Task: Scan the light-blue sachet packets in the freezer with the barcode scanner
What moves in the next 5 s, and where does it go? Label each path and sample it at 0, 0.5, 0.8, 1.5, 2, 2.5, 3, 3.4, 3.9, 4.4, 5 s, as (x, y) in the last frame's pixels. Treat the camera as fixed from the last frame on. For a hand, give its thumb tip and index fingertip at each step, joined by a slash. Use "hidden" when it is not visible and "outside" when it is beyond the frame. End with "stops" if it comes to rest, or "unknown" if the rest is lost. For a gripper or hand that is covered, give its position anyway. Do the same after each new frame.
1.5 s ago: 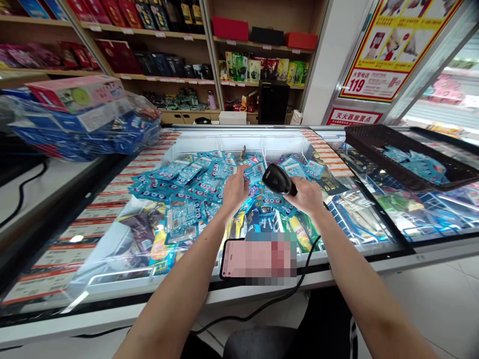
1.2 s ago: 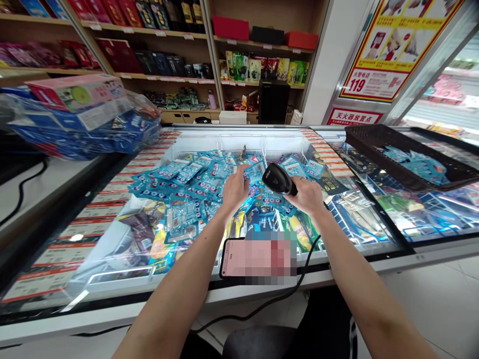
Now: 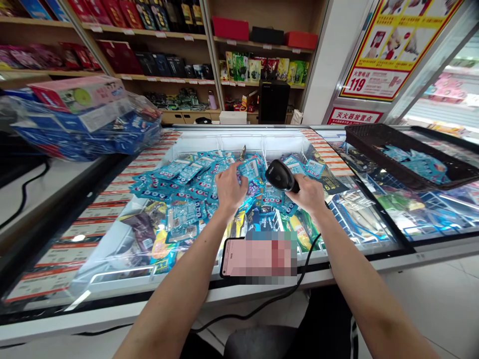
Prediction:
light-blue sachet packet: hidden hidden hidden hidden hidden (250, 175) (250, 175) (250, 175) (249, 175) (242, 174) (213, 170)
left hand: (242, 177)/(242, 163) (243, 182)/(254, 175) (256, 186)/(252, 184) (272, 198)/(261, 185) (267, 192)/(260, 179) (252, 178)/(248, 169) (252, 178)/(249, 169) (252, 179)/(249, 169) (253, 178)/(249, 169) (248, 175)/(243, 165) (221, 173)/(211, 159)

